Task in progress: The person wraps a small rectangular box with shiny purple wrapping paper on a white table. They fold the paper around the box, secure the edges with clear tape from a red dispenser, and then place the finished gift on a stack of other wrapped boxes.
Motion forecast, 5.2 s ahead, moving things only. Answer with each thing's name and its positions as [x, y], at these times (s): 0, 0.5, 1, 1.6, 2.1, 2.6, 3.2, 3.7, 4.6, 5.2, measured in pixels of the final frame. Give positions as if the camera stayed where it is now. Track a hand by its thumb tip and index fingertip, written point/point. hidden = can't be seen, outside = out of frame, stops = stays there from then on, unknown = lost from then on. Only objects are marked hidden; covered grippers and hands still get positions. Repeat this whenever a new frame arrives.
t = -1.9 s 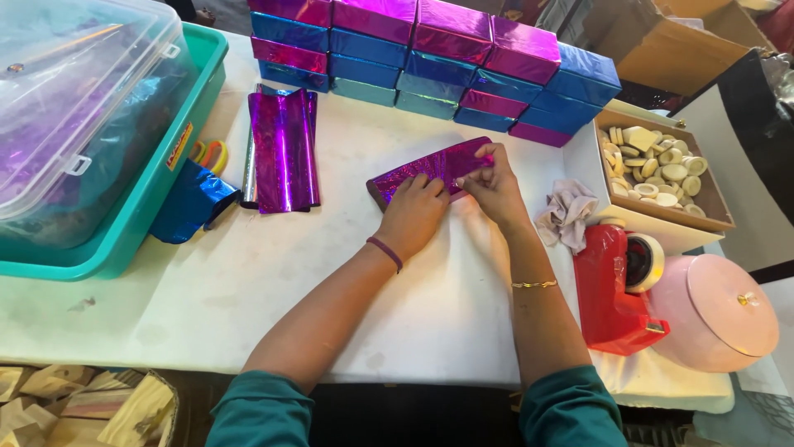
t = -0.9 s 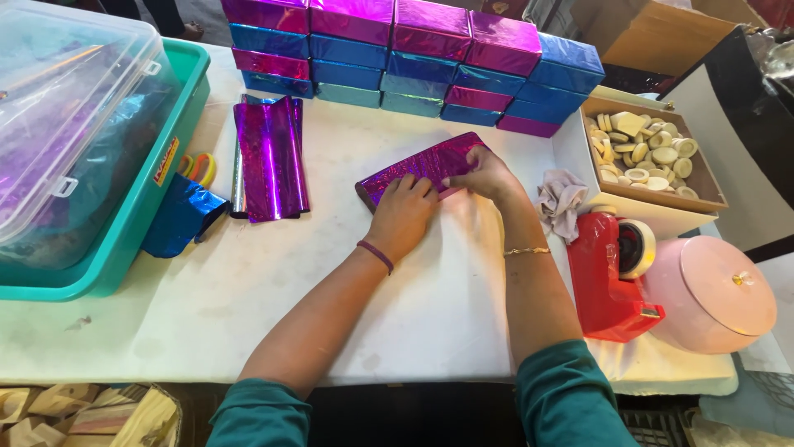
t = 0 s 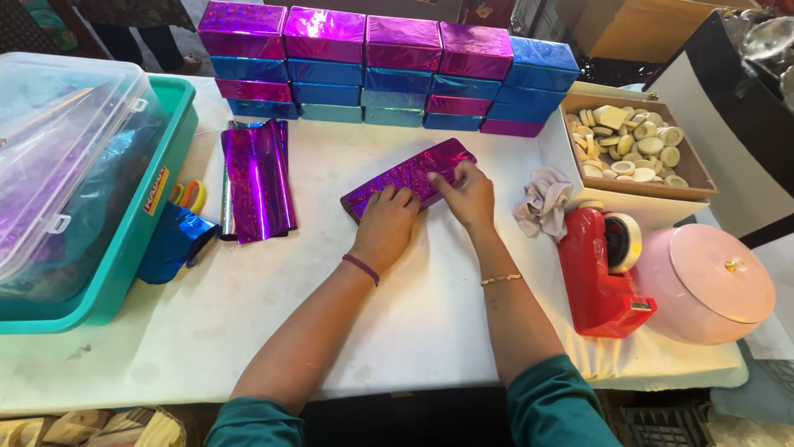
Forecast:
purple foil-wrapped box: [409, 178] [428, 178] [428, 140] [435, 151] [463, 154] [409, 176] [399, 176] [398, 173] [411, 169] [405, 172]
left hand: [414, 216]/[414, 207] [416, 219]/[387, 156] [408, 198]/[390, 170] [411, 205]/[379, 147] [392, 184]/[367, 134] [403, 199]/[393, 149] [393, 178]/[384, 159] [391, 171]/[387, 162] [394, 180]/[383, 149] [395, 176]/[386, 162]
right hand: [430, 176]/[460, 188] [453, 170]/[461, 187] [438, 164]/[427, 166] [451, 172]/[459, 144] [472, 169]/[487, 137] [428, 192]/[438, 155] [405, 191]/[417, 157] [416, 176]/[421, 161] [429, 169]/[428, 156] [449, 163]/[427, 156]

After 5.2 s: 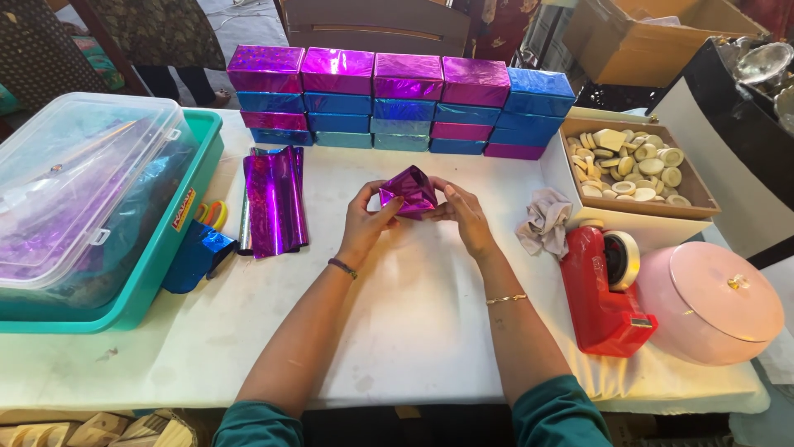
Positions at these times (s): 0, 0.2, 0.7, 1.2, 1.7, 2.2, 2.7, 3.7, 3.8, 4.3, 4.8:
left hand: [399, 199]/[391, 186] [404, 202]/[395, 190] [405, 208]/[403, 190] [410, 210]/[402, 178] [415, 189]/[419, 173] [416, 166]/[411, 127] [407, 182]/[406, 160] [419, 168]/[420, 156] [416, 168]/[417, 158] [412, 169]/[416, 161] [423, 171]/[417, 158]
right hand: [449, 186]/[429, 179] [437, 195]/[427, 186] [424, 210]/[422, 194] [423, 205]/[422, 195] [421, 199]/[422, 191] [419, 195]/[418, 190] [418, 195]/[417, 189] [428, 182]/[428, 172] stops

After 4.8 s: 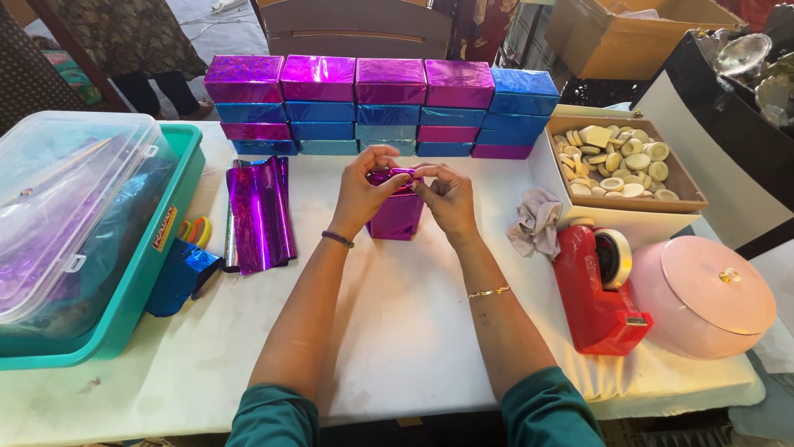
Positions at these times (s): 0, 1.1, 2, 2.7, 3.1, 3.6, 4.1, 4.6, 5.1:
crumpled pale pink cloth: [535, 222] [535, 222] [535, 222] [535, 222] [535, 222] [515, 218] [496, 225] [356, 315] [180, 342]
left hand: [406, 175]/[399, 162] [396, 197]/[400, 178] [397, 197]/[391, 181] [392, 205]/[389, 182] [389, 201]/[387, 182] stops
right hand: [412, 185]/[412, 174] [413, 186]/[410, 178] [409, 194]/[406, 182] [405, 196]/[401, 184] [405, 191]/[400, 178] [496, 208]/[507, 197] [493, 235]/[492, 221] [376, 310]/[358, 310] [218, 327]/[172, 300]

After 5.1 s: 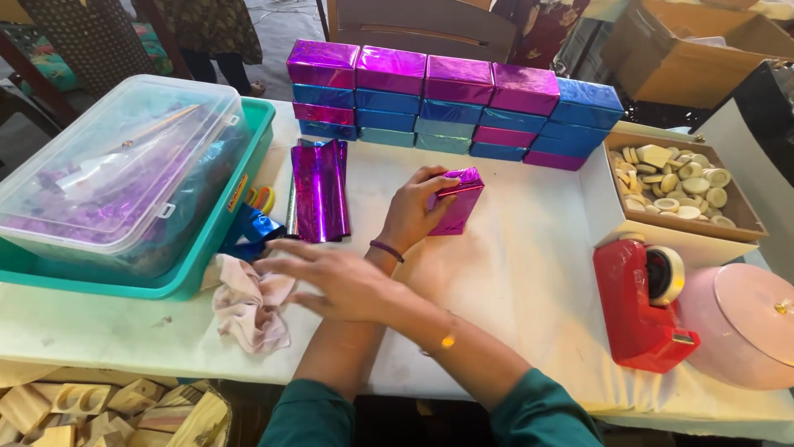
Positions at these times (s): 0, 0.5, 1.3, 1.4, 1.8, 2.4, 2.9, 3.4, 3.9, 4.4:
red tape dispenser: [641, 304] [647, 302] [570, 195] [573, 190] [572, 201] stops
small pale wooden disc: [633, 237] [633, 237] hidden hidden hidden [607, 266] [683, 199] hidden hidden hidden
right hand: [298, 296]/[264, 265] [628, 337]/[746, 324] [562, 211]/[625, 189] [560, 201]/[618, 183] [559, 216]/[614, 194] [602, 267]/[625, 266] [661, 206]/[685, 201] [598, 209]/[603, 208] [599, 206]/[602, 208] [601, 208]/[606, 203]

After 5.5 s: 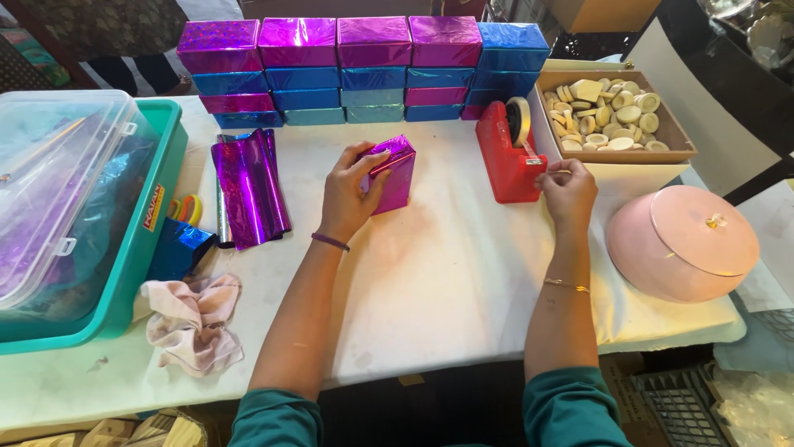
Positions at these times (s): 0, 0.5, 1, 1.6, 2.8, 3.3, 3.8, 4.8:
left hand: [387, 171]/[386, 152] [385, 171]/[384, 151] [387, 174]/[386, 154] [400, 182]/[401, 165] [411, 192]/[417, 167] [408, 189]/[407, 165] [401, 189]/[397, 163] [396, 188]/[376, 135]
right hand: [545, 173]/[550, 169] [530, 170]/[532, 155] [521, 168]/[521, 159] [466, 174]/[467, 165] [424, 166]/[446, 142] [418, 167]/[438, 157] [413, 159]/[429, 155] [429, 159]/[411, 158]

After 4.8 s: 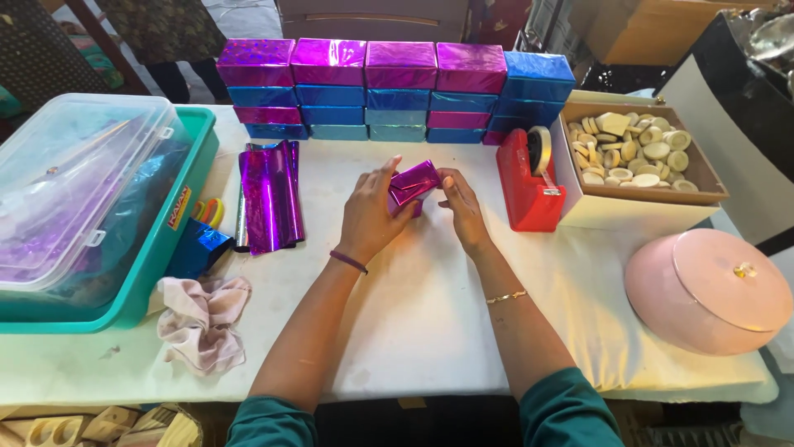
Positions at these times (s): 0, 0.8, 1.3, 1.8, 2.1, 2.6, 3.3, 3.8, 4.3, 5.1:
purple foil-wrapped box: [412, 186] [390, 140] [434, 170] [428, 179] [427, 180] [431, 176] [426, 172] [413, 183] [420, 186] [421, 187]
left hand: [414, 204]/[399, 152] [369, 168]/[351, 146] [374, 171]/[373, 144] [394, 185]/[386, 158] [401, 190]/[387, 153] [405, 180]/[386, 188] [404, 181]/[370, 139] [410, 186]/[399, 163] [411, 184]/[405, 182] [409, 175]/[407, 170]
right hand: [450, 177]/[432, 176] [425, 192]/[421, 170] [437, 190]/[451, 160] [444, 194]/[441, 168] [445, 198]/[441, 169] [443, 192]/[445, 166] [429, 195]/[438, 170] [420, 208]/[425, 179] [426, 189]/[421, 177] [428, 185]/[424, 172]

